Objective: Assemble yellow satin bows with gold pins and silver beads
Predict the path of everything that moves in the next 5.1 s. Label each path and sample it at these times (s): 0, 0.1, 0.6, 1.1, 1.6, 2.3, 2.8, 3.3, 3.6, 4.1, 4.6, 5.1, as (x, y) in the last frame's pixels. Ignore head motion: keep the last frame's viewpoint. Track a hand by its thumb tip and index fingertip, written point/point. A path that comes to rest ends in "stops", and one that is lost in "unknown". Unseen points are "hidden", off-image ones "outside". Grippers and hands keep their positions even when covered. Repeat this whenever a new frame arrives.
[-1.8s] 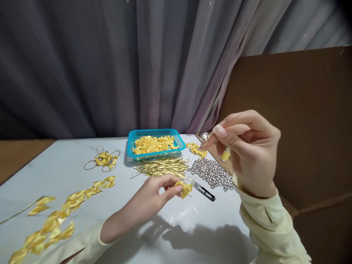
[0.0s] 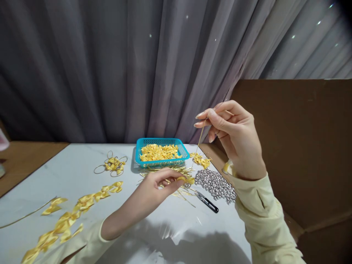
yellow satin bow: (186, 180) (186, 180) (189, 183) (191, 189) (187, 188) (185, 188) (188, 190) (188, 190) (188, 190) (191, 190) stops
thin gold cord: (198, 147) (198, 145) (193, 148) (193, 149) (208, 150) (202, 186) (203, 184) (203, 202) (203, 202) (204, 203) (206, 201) (202, 194)
silver bead: (187, 186) (187, 186) (189, 190) (191, 196) (188, 196) (187, 195) (189, 194) (189, 194) (190, 194) (191, 194) (191, 200) (200, 196)
left hand: (185, 179)/(186, 182) (185, 179)/(187, 183) (187, 181)/(190, 185) (191, 191)/(191, 187) (189, 191)/(188, 189) (188, 193)/(186, 190) (188, 194)/(190, 191) (186, 194)/(190, 190) (187, 195)/(190, 191) (191, 191)/(192, 189) (192, 188)/(193, 196) (192, 191)/(192, 199)
right hand: (209, 115)/(215, 118) (208, 113)/(215, 117) (198, 116)/(205, 120) (196, 116)/(202, 120) (214, 124)/(219, 127) (220, 173)/(222, 176) (217, 181)/(218, 186) (206, 191)/(206, 199) (206, 191)/(206, 197) (207, 191)/(207, 198) (207, 192)/(206, 199) (210, 194)/(207, 201)

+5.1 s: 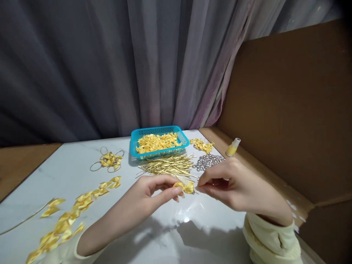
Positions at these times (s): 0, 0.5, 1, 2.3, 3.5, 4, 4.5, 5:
yellow satin bow: (184, 188) (185, 191) (185, 195) (186, 200) (184, 208) (180, 205) (177, 194) (176, 196)
thin gold cord: (196, 190) (200, 193) (199, 193) (191, 191) (189, 198) (188, 193) (186, 186) (184, 184)
silver bead: (193, 193) (194, 202) (194, 202) (197, 205) hidden (188, 211) (187, 206) (185, 201)
left hand: (183, 189)/(185, 197) (181, 190)/(185, 198) (182, 190)/(182, 203) (182, 193)/(179, 208) (180, 197)/(176, 215) (181, 190)/(177, 207) (176, 182)/(165, 201) (176, 183)/(167, 202)
right hand: (205, 189)/(201, 198) (205, 183)/(204, 196) (206, 179)/(200, 192) (205, 180)/(197, 192) (198, 183)/(184, 202) (192, 180)/(185, 196) (185, 174)/(191, 179) (187, 172)/(186, 167)

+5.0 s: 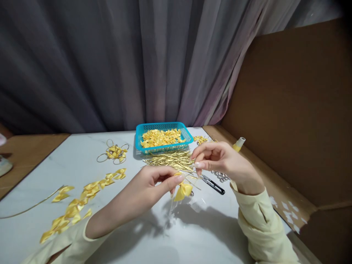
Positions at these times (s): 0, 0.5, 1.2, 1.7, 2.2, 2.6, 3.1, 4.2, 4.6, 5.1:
left hand: (183, 175)/(173, 193) (182, 177)/(176, 192) (182, 176)/(175, 194) (182, 176)/(173, 194) (184, 177)/(175, 197) (184, 181)/(174, 203) (183, 177)/(171, 199) (183, 175)/(168, 196) stops
right hand: (195, 166)/(193, 162) (199, 168)/(200, 165) (194, 169)/(195, 167) (194, 169)/(196, 166) (192, 171)/(194, 170) (191, 174)/(199, 172) (197, 172)/(202, 176) (194, 169)/(205, 166) (195, 169)/(205, 167) (194, 167)/(203, 165)

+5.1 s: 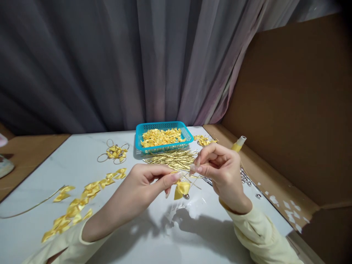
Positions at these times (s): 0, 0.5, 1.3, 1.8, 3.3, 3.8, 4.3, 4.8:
yellow satin bow: (181, 188) (181, 193) (182, 198) (182, 191) (177, 214) (176, 210) (177, 199) (173, 205)
thin gold cord: (189, 177) (190, 180) (190, 183) (188, 181) (183, 189) (184, 189) (184, 184) (183, 185)
silver bead: (186, 196) (187, 200) (187, 200) (186, 200) (185, 205) (184, 200) (185, 204) (186, 209)
left hand: (179, 174)/(166, 194) (181, 178)/(171, 200) (183, 182)/(172, 204) (185, 178)/(173, 196) (183, 192)/(172, 214) (185, 190)/(175, 211) (180, 178)/(174, 199) (180, 183)/(158, 209)
right hand: (192, 167)/(201, 164) (189, 171)/(200, 167) (187, 176)/(200, 172) (188, 170)/(197, 161) (182, 183)/(190, 192) (182, 184)/(189, 198) (181, 174)/(187, 183) (184, 179)/(188, 190)

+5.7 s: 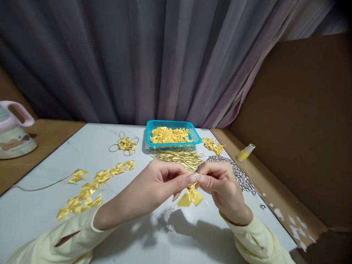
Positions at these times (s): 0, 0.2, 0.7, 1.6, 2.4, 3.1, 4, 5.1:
yellow satin bow: (190, 196) (190, 195) (190, 194) (190, 192) (192, 196) (197, 196) (215, 184) (202, 195)
thin gold cord: (198, 183) (200, 181) (201, 177) (201, 179) (198, 182) (198, 185) (204, 186) (196, 203)
silver bead: hidden hidden (203, 188) (204, 194) hidden hidden (211, 193) hidden
left hand: (197, 178)/(178, 197) (196, 176)/(176, 195) (196, 175)/(175, 196) (194, 174)/(177, 194) (195, 177)/(178, 199) (193, 182)/(177, 200) (192, 166)/(199, 175) (197, 185)/(186, 205)
right hand: (196, 176)/(198, 187) (198, 173)/(202, 185) (206, 167)/(208, 180) (209, 174)/(208, 188) (195, 183)/(196, 198) (198, 182)/(200, 194) (216, 173)/(220, 184) (199, 177)/(204, 189)

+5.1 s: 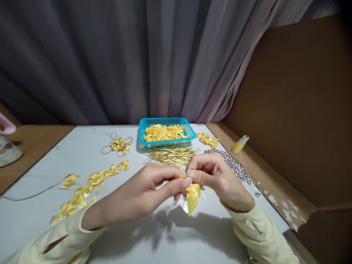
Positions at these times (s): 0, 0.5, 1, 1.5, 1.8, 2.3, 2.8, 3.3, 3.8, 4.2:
yellow satin bow: (191, 191) (187, 182) (180, 159) (176, 159) (179, 162) (181, 164) (180, 162) (176, 159) (182, 165) (168, 155)
thin gold cord: (185, 199) (196, 172) (194, 171) (179, 180) (179, 182) (181, 186) (179, 182) (173, 182) (179, 186) (176, 168)
silver bead: hidden (204, 181) (195, 185) (179, 199) (181, 199) (179, 197) (176, 187) (167, 183) (174, 194) (182, 173)
left hand: (186, 181)/(176, 202) (184, 175)/(179, 191) (175, 159)/(177, 167) (171, 163)/(173, 167) (171, 165)/(173, 172) (172, 166)/(176, 174) (171, 165)/(175, 172) (166, 163)/(171, 171) (173, 166)/(179, 175) (161, 157)/(163, 171)
right hand: (186, 173)/(193, 184) (196, 162)/(196, 166) (207, 156)/(204, 146) (180, 177)/(179, 169) (175, 176)/(173, 175) (171, 182)/(176, 180) (171, 179)/(179, 176) (169, 172)/(167, 171) (173, 171)/(175, 185) (169, 174)/(172, 185)

